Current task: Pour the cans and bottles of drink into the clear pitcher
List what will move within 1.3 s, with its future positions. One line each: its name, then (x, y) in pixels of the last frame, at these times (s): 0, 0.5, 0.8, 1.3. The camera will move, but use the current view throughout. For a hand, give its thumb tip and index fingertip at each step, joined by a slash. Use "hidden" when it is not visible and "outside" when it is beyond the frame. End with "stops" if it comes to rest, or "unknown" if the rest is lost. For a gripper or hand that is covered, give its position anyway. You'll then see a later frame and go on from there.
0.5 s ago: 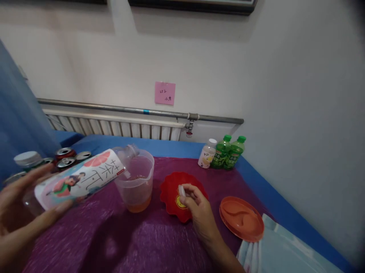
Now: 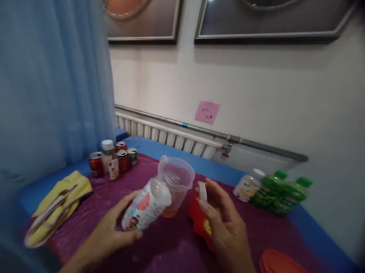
clear drink bottle with illustrated white label: (148, 203) (152, 234) (151, 246) (138, 224)
white bottle cap: (202, 192) (178, 206) (174, 214) (158, 198)
left hand: (140, 227)/(138, 192) (138, 270)/(146, 215) outside/(152, 221) (131, 248)/(135, 211)
right hand: (200, 198)/(201, 181) (182, 218)/(179, 197) (179, 227)/(173, 202) (170, 231)/(181, 194)

